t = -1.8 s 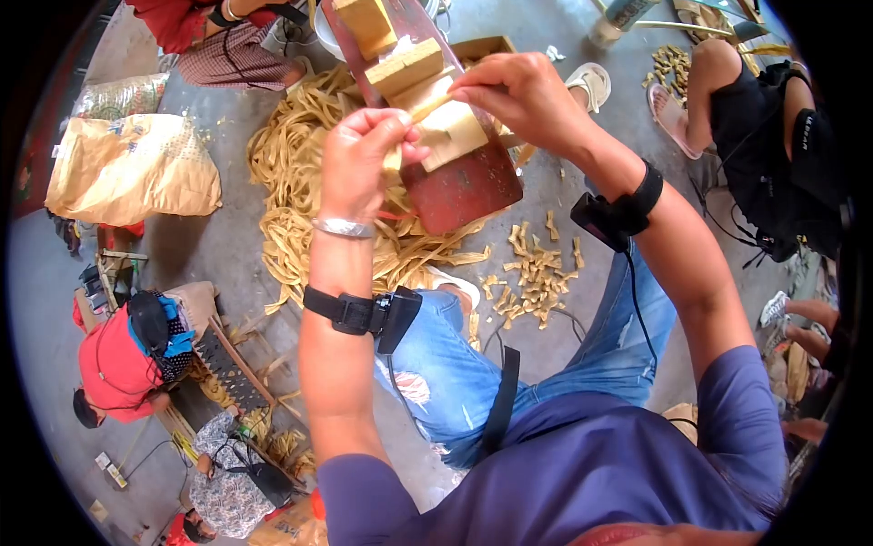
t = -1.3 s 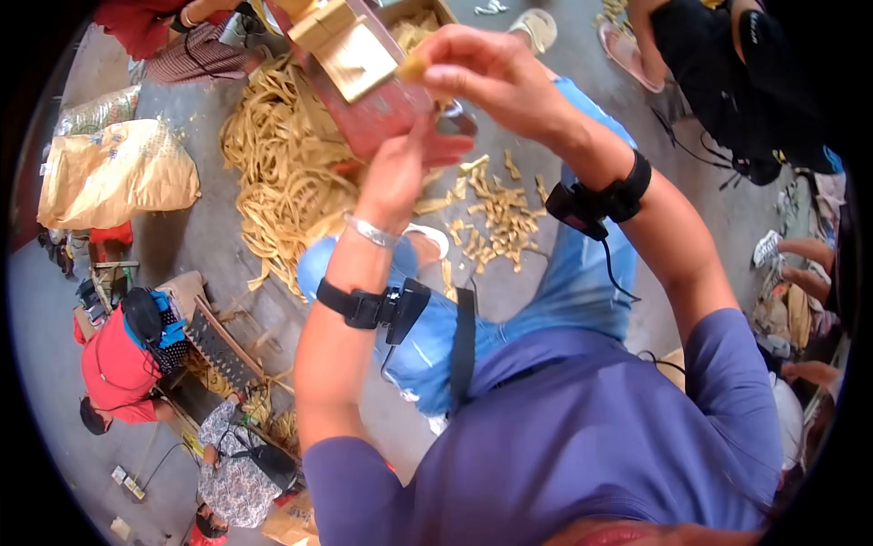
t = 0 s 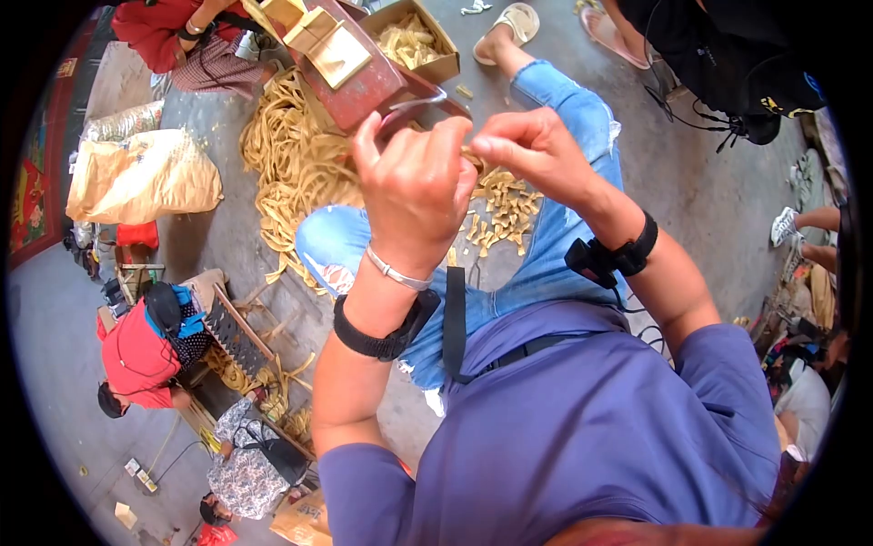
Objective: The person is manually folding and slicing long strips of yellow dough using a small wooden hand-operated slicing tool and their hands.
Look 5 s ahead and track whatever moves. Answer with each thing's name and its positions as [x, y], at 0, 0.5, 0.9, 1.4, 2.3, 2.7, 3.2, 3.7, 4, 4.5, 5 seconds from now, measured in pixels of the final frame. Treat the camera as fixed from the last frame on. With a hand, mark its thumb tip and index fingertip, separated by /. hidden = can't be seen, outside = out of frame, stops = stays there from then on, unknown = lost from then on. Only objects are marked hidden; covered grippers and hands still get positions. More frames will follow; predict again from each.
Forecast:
long yellow dough strip: [472, 150] [472, 149] [452, 167] [421, 177] [387, 132] [329, 61] [338, 20] [415, 119] [491, 108] [479, 170] [483, 176]
left hand: [450, 151]/[467, 127] [478, 170]/[467, 147] [401, 163]/[409, 166] [443, 179]/[437, 169] [387, 122]/[393, 136] [320, 68]/[327, 78] [308, 61]/[324, 65] [416, 87]/[425, 87] [502, 136]/[495, 139] [471, 172]/[458, 169] [466, 181]/[453, 173]
right hand: [473, 157]/[471, 155] [490, 158]/[467, 155] [487, 172]/[475, 163] [460, 183]/[458, 182] [393, 114]/[388, 105] [344, 48]/[340, 46] [346, 17]/[345, 15] [432, 124]/[422, 116] [494, 80]/[475, 72] [476, 171]/[473, 163] [498, 185]/[479, 176]

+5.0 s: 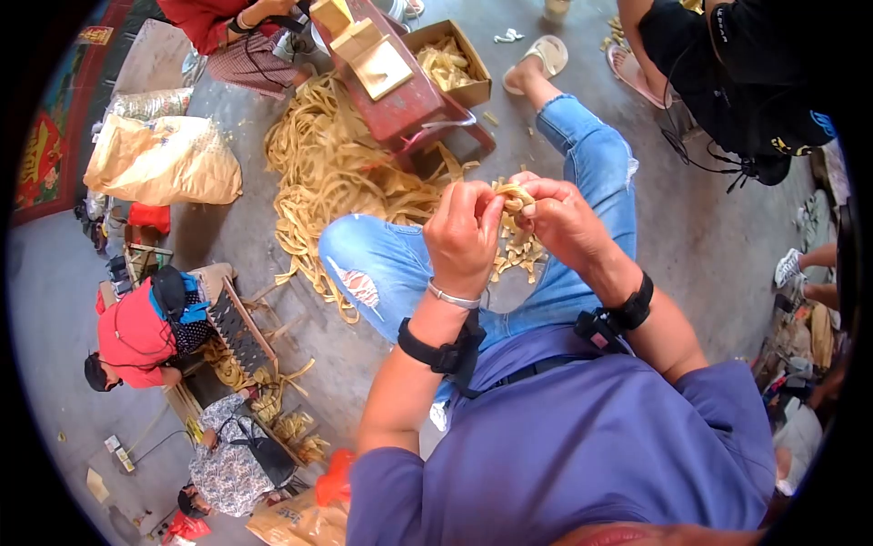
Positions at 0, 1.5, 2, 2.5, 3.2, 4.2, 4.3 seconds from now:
long yellow dough strip: [513, 198] [379, 78] [393, 41] [454, 137] [536, 179] [520, 181] [516, 181]
left hand: [496, 201]/[487, 192] [369, 84]/[373, 84] [360, 64]/[372, 69] [442, 116]/[459, 119] [533, 179]/[523, 173] [514, 195]/[518, 177] [511, 197]/[513, 189]
right hand: [526, 207]/[510, 198] [399, 68]/[390, 63] [403, 38]/[403, 37] [463, 141]/[459, 135] [535, 164]/[528, 164] [536, 171]/[540, 128] [537, 167]/[535, 132]

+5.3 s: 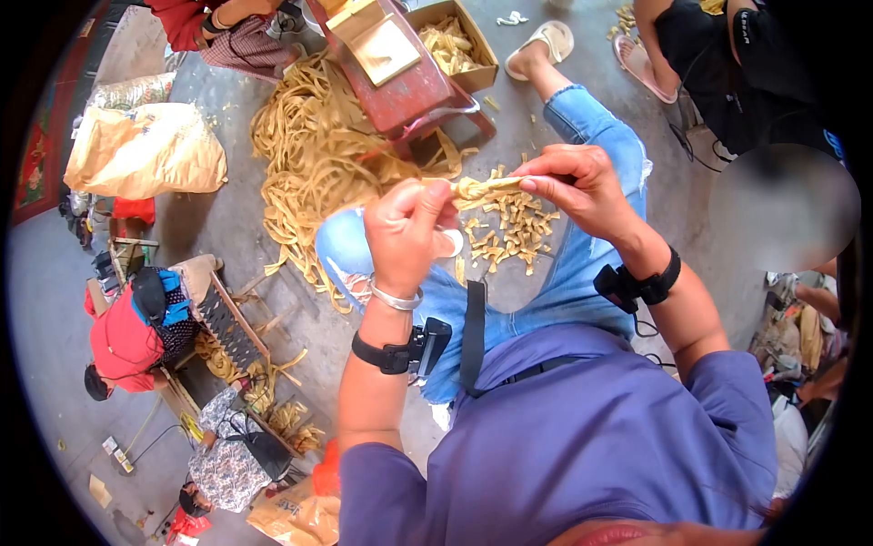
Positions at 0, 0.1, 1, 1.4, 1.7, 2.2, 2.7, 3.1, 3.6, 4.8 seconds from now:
long yellow dough strip: [484, 188] [481, 168] [374, 39] [409, 4] [466, 80] [598, 152] [557, 200] [554, 197] [535, 191] [544, 154]
left hand: [435, 182]/[449, 186] [408, 156]/[434, 147] [361, 48]/[360, 48] [365, 50]/[375, 55] [443, 99]/[484, 120] [588, 175]/[583, 159] [552, 200]/[548, 180] [538, 203]/[529, 195] [541, 209]/[528, 198] [344, 180]/[363, 197]
right hand: [526, 181]/[520, 173] [515, 166]/[511, 161] [386, 31]/[390, 29] [413, 2]/[413, 4] [466, 82]/[456, 74] [623, 136]/[608, 127] [561, 211]/[551, 199] [568, 205]/[568, 173] [559, 198]/[566, 167] [558, 157]/[555, 158]

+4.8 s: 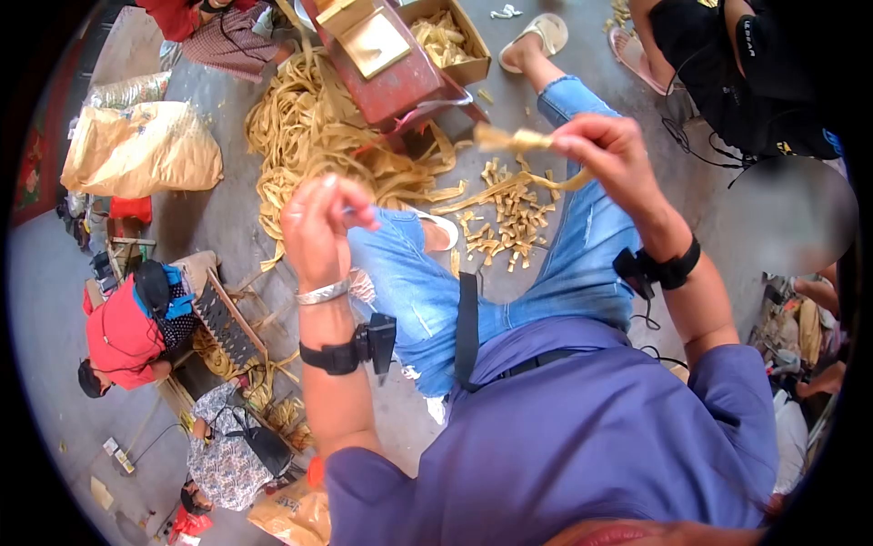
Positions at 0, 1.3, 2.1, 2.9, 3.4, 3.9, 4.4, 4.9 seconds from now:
long yellow dough strip: [532, 141] [418, 91] [383, 22] [552, 118] [529, 172] [546, 172] [516, 172] [470, 142]
left hand: [331, 169]/[351, 185] [402, 93]/[399, 91] [356, 40]/[359, 44] [535, 133]/[538, 130] [524, 175]/[512, 170] [549, 196]/[545, 171] [470, 173]/[471, 173] [474, 141]/[472, 131]
right hand: [546, 143]/[543, 144] [439, 93]/[440, 87] [389, 17]/[390, 12] [572, 109]/[559, 96] [531, 183]/[530, 163] [562, 178]/[539, 161] [543, 186]/[538, 175] [487, 150]/[486, 141]

